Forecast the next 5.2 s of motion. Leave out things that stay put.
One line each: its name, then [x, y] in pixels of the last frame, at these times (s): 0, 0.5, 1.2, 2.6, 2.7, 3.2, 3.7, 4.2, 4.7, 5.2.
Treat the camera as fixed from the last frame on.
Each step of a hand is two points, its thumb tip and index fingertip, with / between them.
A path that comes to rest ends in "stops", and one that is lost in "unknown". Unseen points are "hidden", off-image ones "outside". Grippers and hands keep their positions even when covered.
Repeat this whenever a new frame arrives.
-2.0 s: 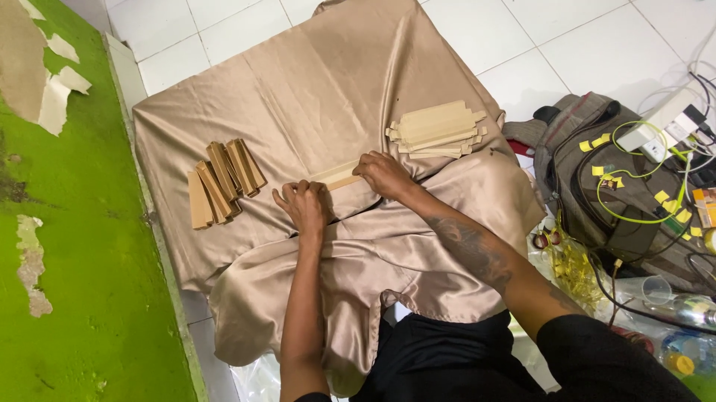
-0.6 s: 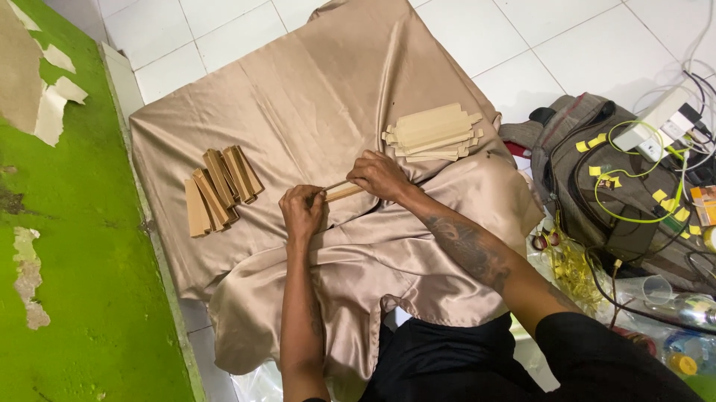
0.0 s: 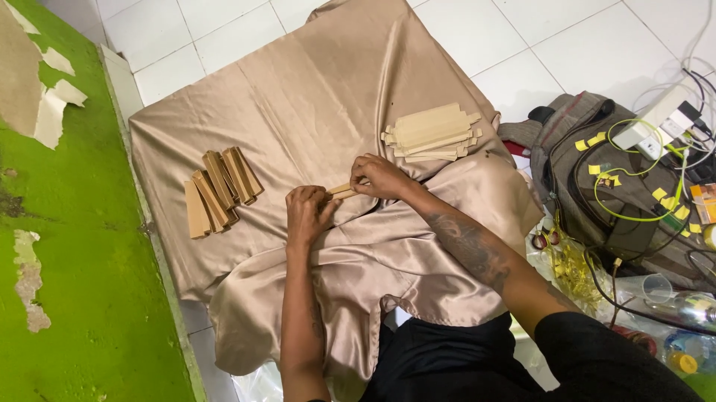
left hand: [338, 202]/[330, 200] [338, 201]/[333, 199] [343, 204]/[337, 197] [336, 192]/[337, 181] [337, 192]/[338, 181] stops
right hand: [355, 190]/[356, 187] [354, 189]/[351, 182] [355, 195]/[353, 193] [363, 181]/[360, 176] [360, 182]/[358, 179] [355, 182]/[355, 171] [349, 190]/[341, 180] [352, 191]/[345, 190] [354, 179]/[356, 177] [363, 178]/[363, 175]

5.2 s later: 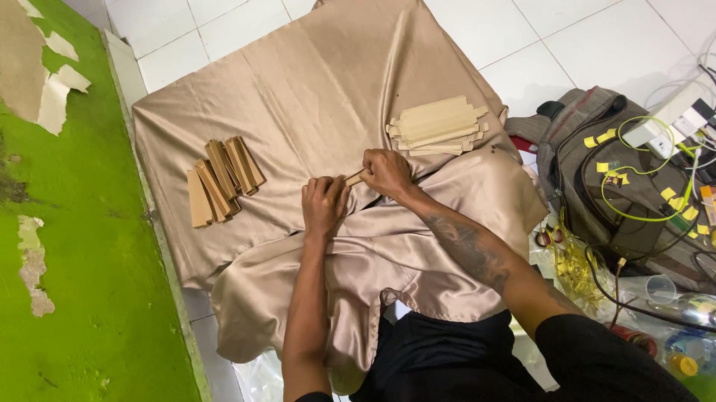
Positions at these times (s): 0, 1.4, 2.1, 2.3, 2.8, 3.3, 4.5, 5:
brown cardboard box blank: [349, 181] [335, 166] [328, 177] [329, 184] [328, 183] [329, 180] [335, 186] [342, 181]
left hand: [347, 186]/[344, 178] [344, 203]/[343, 182] [353, 199]/[348, 192] [354, 202]/[349, 196] [351, 196]/[347, 191] [351, 196]/[348, 185] [348, 198]/[343, 179] [332, 194]/[327, 180]
right hand: [366, 171]/[367, 168] [350, 192]/[340, 187] [355, 195]/[354, 196] [357, 196]/[354, 198] [362, 198]/[352, 195] [351, 193]/[356, 194] [351, 200]/[345, 194] [366, 183]/[368, 179]

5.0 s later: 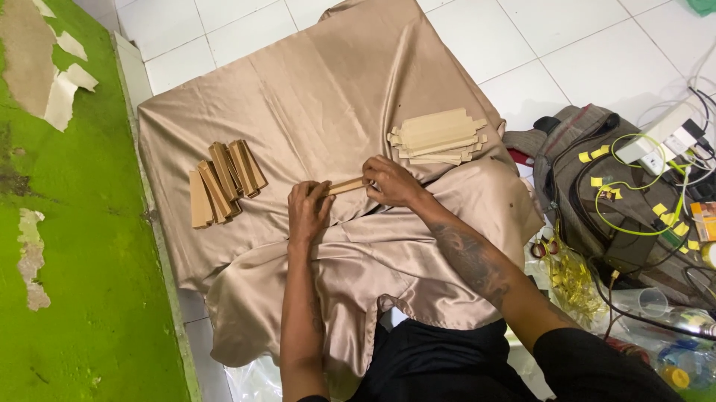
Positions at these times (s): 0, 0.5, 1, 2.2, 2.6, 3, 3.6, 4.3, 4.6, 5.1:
left hand: [333, 198]/[329, 185] [327, 196]/[325, 194] [337, 200]/[336, 195] [318, 200]/[314, 189] [309, 202]/[310, 199] [323, 207]/[323, 193] [318, 203]/[320, 190] stops
right hand: [367, 188]/[369, 185] [365, 183]/[366, 173] [369, 170]/[368, 159] [369, 176]/[362, 172] [362, 186]/[355, 184] [370, 178]/[363, 175] [365, 191]/[358, 179] [367, 190]/[361, 182] [370, 189]/[366, 186] [373, 185]/[369, 184]

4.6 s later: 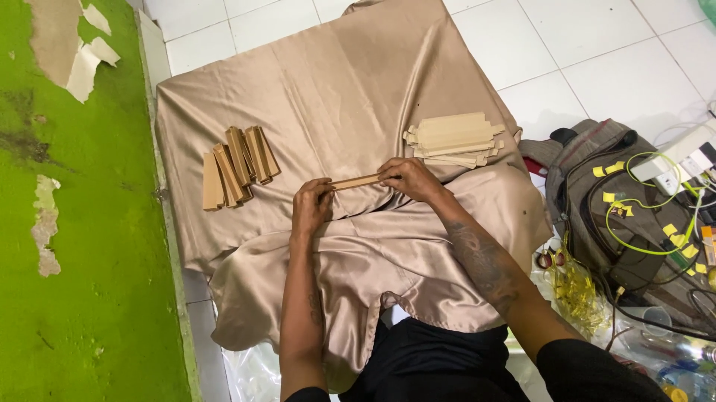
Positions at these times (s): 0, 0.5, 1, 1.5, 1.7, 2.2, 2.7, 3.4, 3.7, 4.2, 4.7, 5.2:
brown cardboard box blank: [356, 182] [355, 183] [356, 182] [358, 185] [359, 186] [358, 187] [345, 168] [235, 162] stops
brown cardboard box blank: [453, 128] [453, 128] [453, 128] [453, 128] [453, 128] [453, 128] [453, 128] [453, 128] [453, 128] [453, 127] [451, 125] [350, 176]
left hand: [332, 195]/[335, 190] [330, 194]/[331, 187] [342, 200]/[338, 183] [342, 196]/[342, 187] [342, 198]/[341, 188] [340, 197]/[339, 189] [325, 185]/[322, 180] [248, 177]/[227, 181] [261, 178]/[245, 175] [283, 176]/[279, 167] [317, 175]/[314, 169] [337, 181]/[340, 178]
right hand: [383, 185]/[379, 182] [386, 182]/[382, 180] [384, 185]/[377, 169] [378, 186]/[374, 175] [378, 186]/[375, 175] [375, 189]/[373, 180] [378, 178]/[375, 161] [426, 151]/[446, 126] [428, 148]/[432, 138] [437, 151]/[431, 143] [433, 143]/[432, 137] [350, 209]/[348, 184]

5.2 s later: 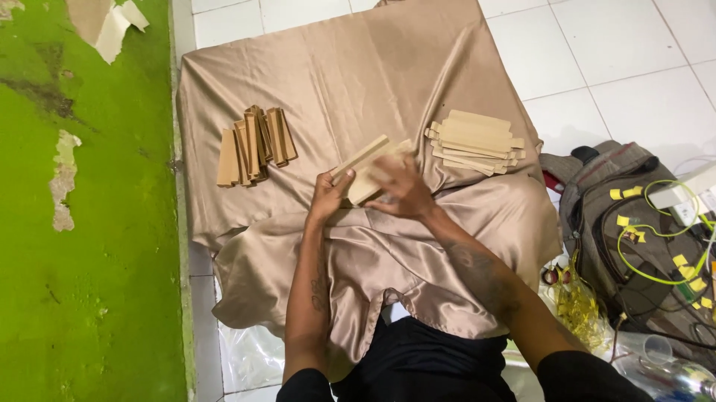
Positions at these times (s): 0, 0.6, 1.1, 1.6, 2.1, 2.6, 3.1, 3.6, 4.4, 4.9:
left hand: [354, 172]/[358, 170] [346, 171]/[344, 164] [353, 174]/[356, 168] [361, 176]/[363, 173] [363, 169]/[364, 169] [359, 160]/[365, 160] [365, 170]/[370, 168] [367, 176]/[369, 169] [382, 193]/[366, 168] [384, 199]/[370, 170]
right hand: [366, 202]/[367, 176] [405, 167]/[404, 155] [400, 164]/[389, 165] [393, 173]/[389, 172] [385, 167]/[385, 165] [388, 158]/[387, 157] [379, 166]/[379, 170] [386, 168]/[376, 166] [392, 178]/[378, 166] [386, 180]/[383, 170]

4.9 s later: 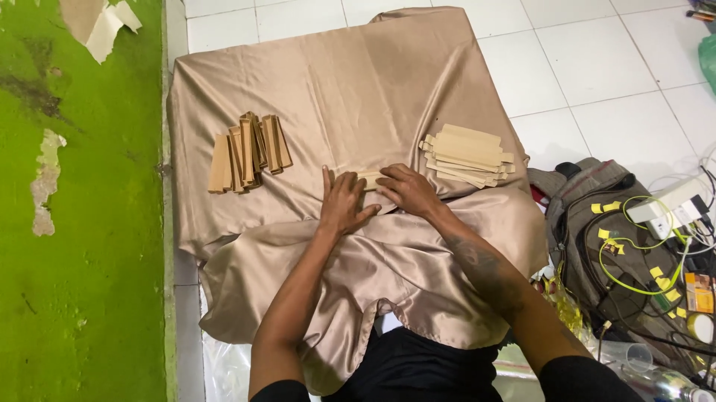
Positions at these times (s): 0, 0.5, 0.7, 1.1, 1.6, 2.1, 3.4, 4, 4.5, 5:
left hand: [378, 210]/[365, 181] [359, 180]/[360, 178] [358, 185]/[359, 184] [362, 189]/[362, 189] [362, 202]/[361, 199] [364, 199]/[362, 197] [380, 220]/[369, 180] [378, 224]/[365, 183] [378, 195]/[362, 177] [366, 182]/[370, 181]
right hand: [381, 191]/[378, 181] [384, 177]/[379, 175] [384, 179]/[381, 179] [379, 191]/[373, 186] [384, 199]/[377, 194] [383, 197]/[384, 197] [374, 221]/[376, 185] [371, 217]/[375, 185] [383, 196]/[380, 184] [381, 205]/[373, 185]

